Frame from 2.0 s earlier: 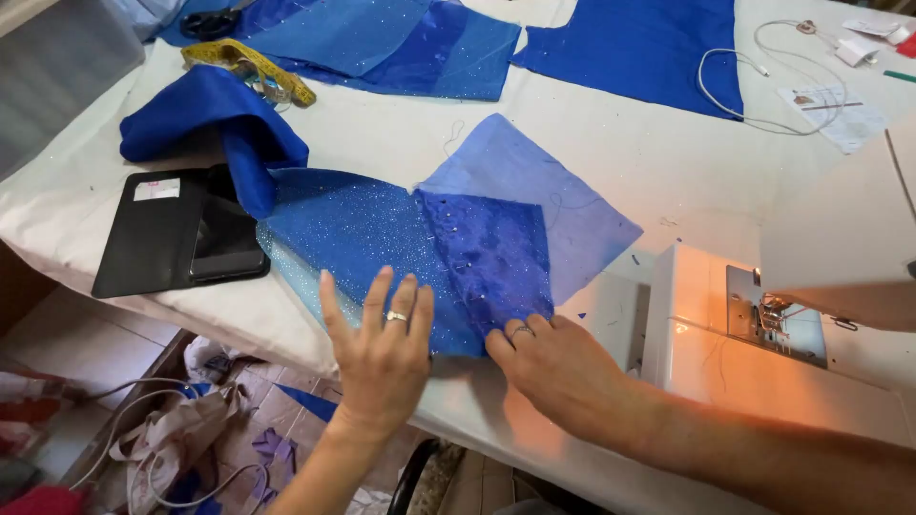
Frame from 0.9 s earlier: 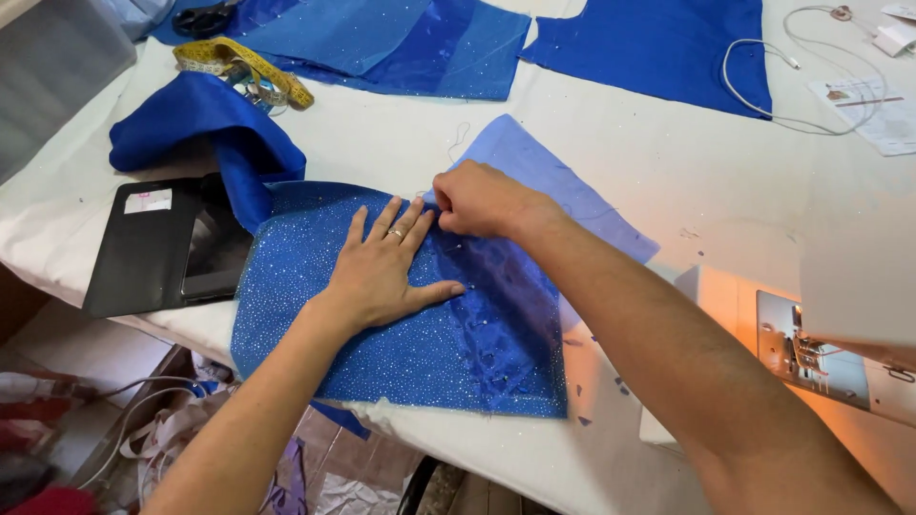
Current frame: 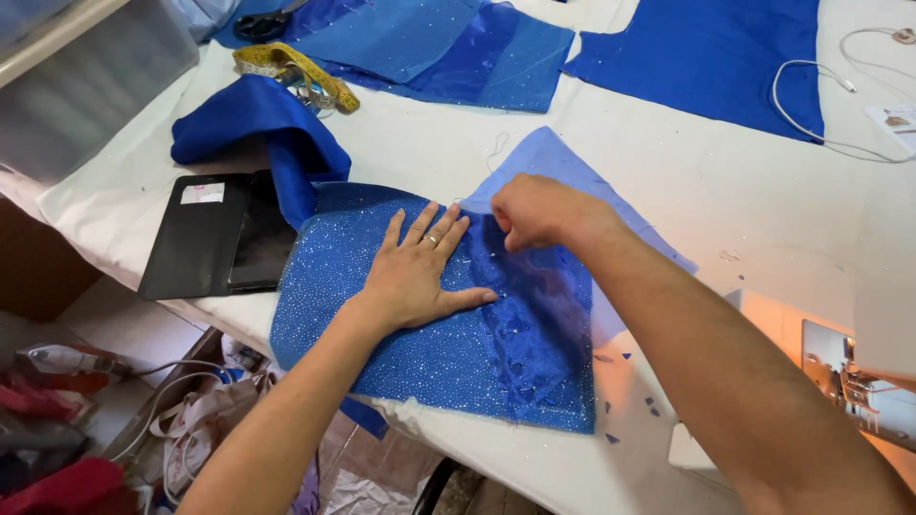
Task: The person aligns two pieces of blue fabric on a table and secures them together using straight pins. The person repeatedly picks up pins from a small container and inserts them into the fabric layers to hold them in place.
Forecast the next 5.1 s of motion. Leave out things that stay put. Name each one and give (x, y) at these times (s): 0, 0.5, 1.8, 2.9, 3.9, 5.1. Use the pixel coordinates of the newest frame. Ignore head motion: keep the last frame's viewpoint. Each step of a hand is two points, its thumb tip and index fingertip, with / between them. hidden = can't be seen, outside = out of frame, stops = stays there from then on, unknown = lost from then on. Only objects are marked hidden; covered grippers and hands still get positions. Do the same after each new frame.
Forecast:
royal blue satin fabric piece: (265, 132) (265, 132) (269, 160) (237, 173) stops
small blue pin container: (308, 97) (308, 97) (308, 97) (390, 158) (513, 184) (444, 172)
left hand: (498, 297)/(465, 222) (500, 299)/(466, 223) (213, 148)/(212, 148) (387, 146)/(391, 144) (485, 194)/(489, 200) (516, 418)/(478, 303)
right hand: (514, 244)/(509, 233) (496, 269)/(492, 255) (511, 274)/(512, 269) (504, 271)/(503, 262) (520, 167)/(513, 163) (526, 335)/(527, 325)

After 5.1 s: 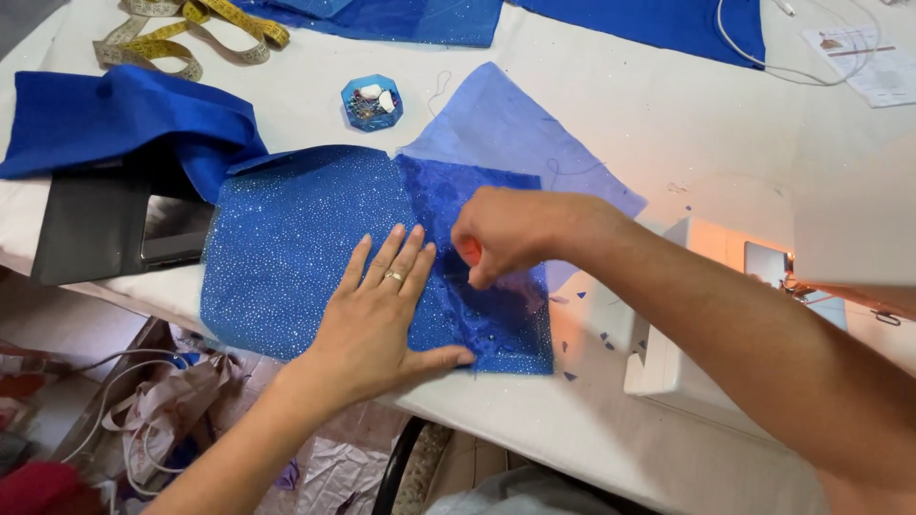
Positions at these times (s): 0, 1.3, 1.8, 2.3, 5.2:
glittery blue fabric panel: (358, 257) (358, 257) (358, 257) (358, 257) (438, 264)
left hand: (475, 362)/(428, 252) (461, 376)/(462, 343) (464, 382)/(468, 356) (478, 368)/(465, 352) (471, 162)/(469, 147)
right hand: (480, 280)/(481, 270) (522, 314)/(525, 305) (498, 352)/(502, 334) (536, 323)/(543, 323) unknown

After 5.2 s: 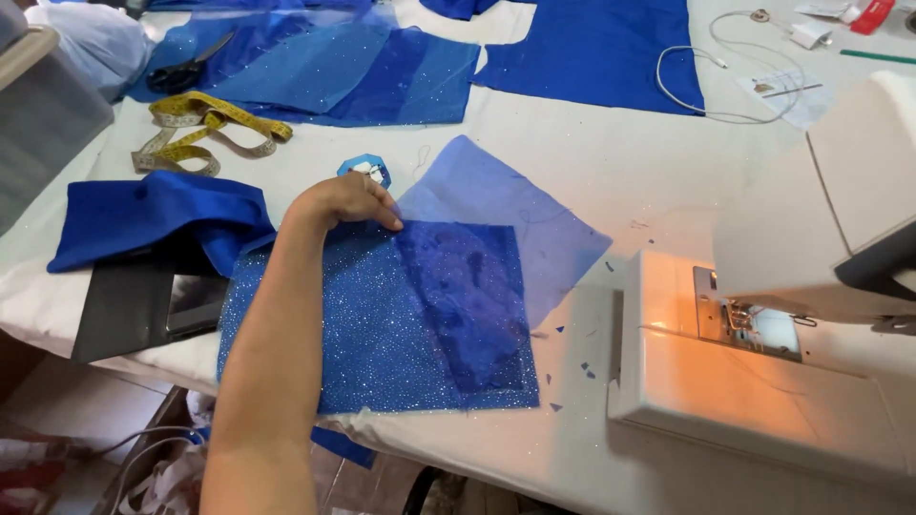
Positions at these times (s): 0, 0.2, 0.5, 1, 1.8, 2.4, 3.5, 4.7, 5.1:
glittery blue fabric panel: (379, 318) (367, 319) (373, 324) (375, 326) (380, 330) (379, 330) (354, 326) stops
smartphone in black flip case: (150, 303) (150, 303) (150, 303) (150, 303) (150, 303) (150, 303) (150, 303) (150, 303) (134, 314)
black thread snips: hidden hidden (439, 325) (437, 317) (380, 219) (381, 225) (382, 236) (383, 236) (395, 248)
left hand: (398, 226)/(396, 215) (380, 222)/(375, 220) (387, 220)/(384, 213) (373, 215)/(370, 199) (366, 211)/(363, 198) (367, 211)/(362, 198) outside (142, 382)/(102, 330) (101, 372)/(108, 335)

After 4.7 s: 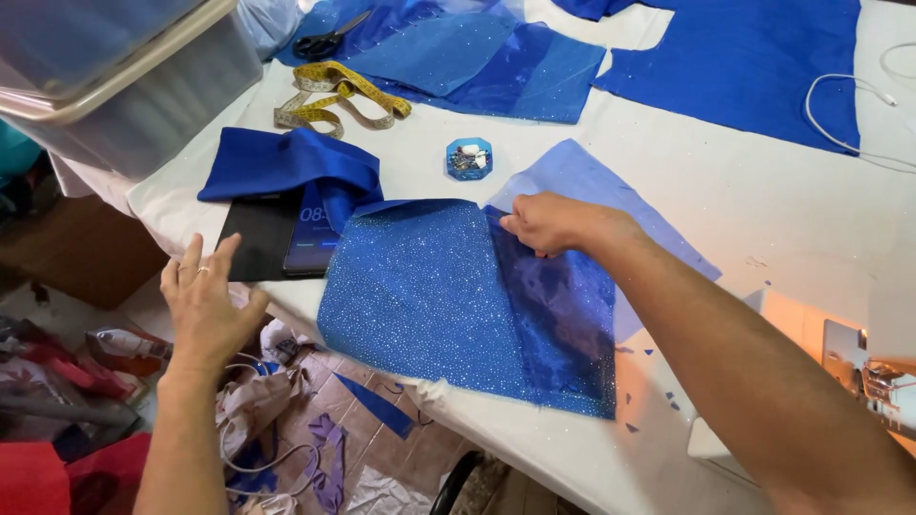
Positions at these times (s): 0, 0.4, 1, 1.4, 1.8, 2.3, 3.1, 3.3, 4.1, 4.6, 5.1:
royal blue satin fabric piece: (298, 169) (298, 169) (298, 169) (320, 154) (319, 127) (307, 122) (352, 132) stops
smartphone in black flip case: (279, 236) (271, 234) (258, 229) (285, 218) stops
black thread snips: (499, 216) (510, 232) (512, 242) (518, 242) (517, 247) (517, 248) (518, 249) (517, 252) (558, 212) (565, 216) hidden
left hand: (263, 295)/(242, 241) (232, 275)/(244, 245) (204, 221)/(228, 200) (302, 177)/(321, 162) (319, 136)/(301, 106) (288, 116)/(278, 97) (279, 221)/(246, 200) (292, 263)/(247, 228) (531, 307)/(497, 236) (540, 371)/(513, 267) (567, 278)/(524, 216)
right hand: (500, 222)/(526, 236) (508, 237)/(536, 246) (513, 244)/(542, 257) (524, 241)/(543, 254) (521, 246)/(542, 257) (519, 253)/(544, 260) (519, 250)/(543, 256) (519, 248)/(541, 257) (559, 219)/(576, 236) (561, 220)/(587, 243) (656, 201)/(663, 191)

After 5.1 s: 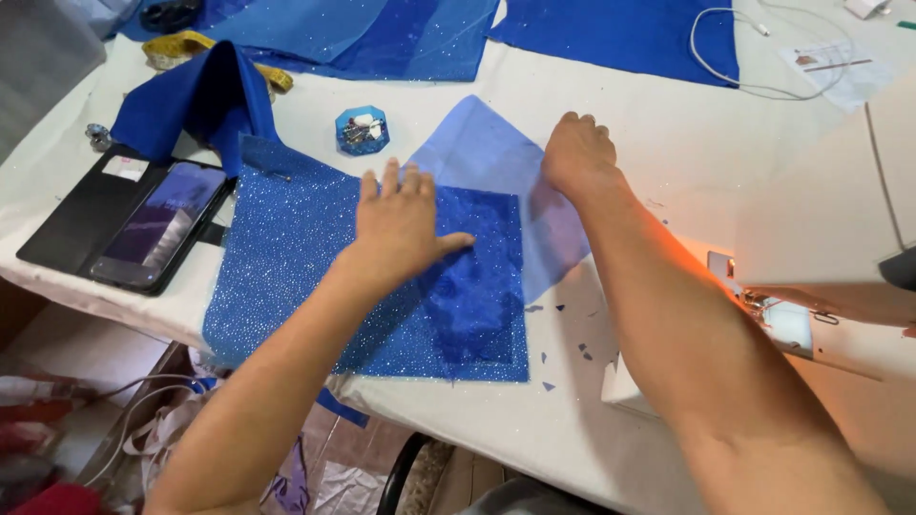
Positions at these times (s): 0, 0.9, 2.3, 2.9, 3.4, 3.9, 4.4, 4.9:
glittery blue fabric panel: (365, 272) (365, 272) (377, 276) (408, 274) (422, 262) (427, 255) (432, 261) (432, 261)
sheer light blue fabric: (501, 183) (485, 163) (331, 272) (360, 264) (371, 258) (378, 248) stops
left hand: (480, 242)/(429, 183) (560, 209)/(550, 204) (253, 305)/(229, 346) (294, 337)/(271, 343) (273, 315)/(268, 322) (255, 289)/(250, 284) (262, 283)/(253, 270) (261, 291)/(258, 277)
right hand: (564, 151)/(570, 140) (592, 150)/(591, 153) (475, 204)/(523, 211) (549, 232)/(545, 221) (520, 250)/(516, 237) (443, 417)/(485, 299) (448, 436)/(473, 320) (450, 436)/(472, 323)

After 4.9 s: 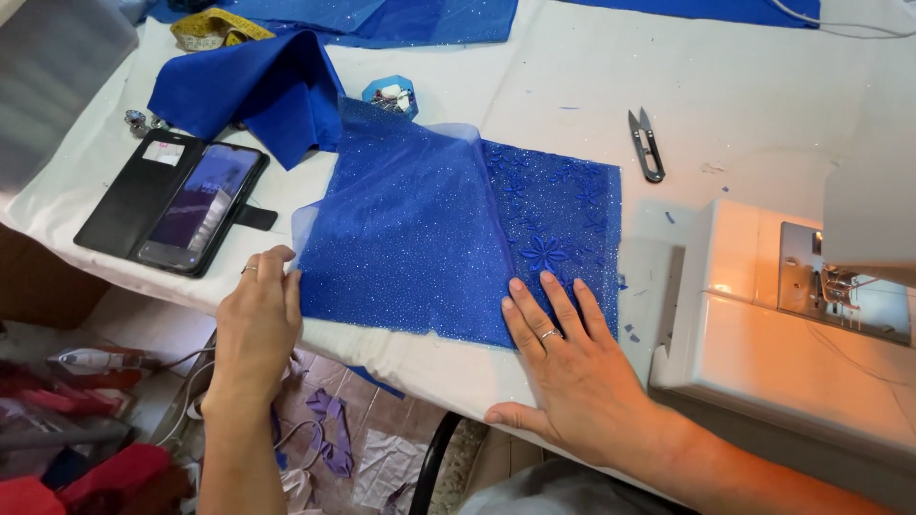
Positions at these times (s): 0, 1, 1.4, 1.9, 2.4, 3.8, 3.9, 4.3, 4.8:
sheer light blue fabric: (404, 229) (426, 207) (423, 194) (388, 225) (409, 217) stops
royal blue satin fabric piece: (255, 89) (255, 89) (255, 89) (255, 89) (255, 89) (253, 78) (251, 75) (230, 73) (224, 82)
small blue pin container: (389, 97) (389, 97) (389, 97) (389, 97) (389, 97) (396, 78) (403, 65) (413, 53) (413, 53)
left hand: (294, 273)/(290, 258) (369, 162)/(369, 153) (378, 174)/(383, 167) (294, 274)/(291, 259) (308, 241)/(298, 223) (365, 65)/(357, 58) (370, 56)/(369, 62) (306, 65)/(323, 20) (278, 67)/(291, 45)
right hand: (484, 417)/(505, 303) (472, 257)/(479, 255) (474, 263)/(471, 255) (467, 263)/(470, 251) (442, 284)/(462, 246) stops

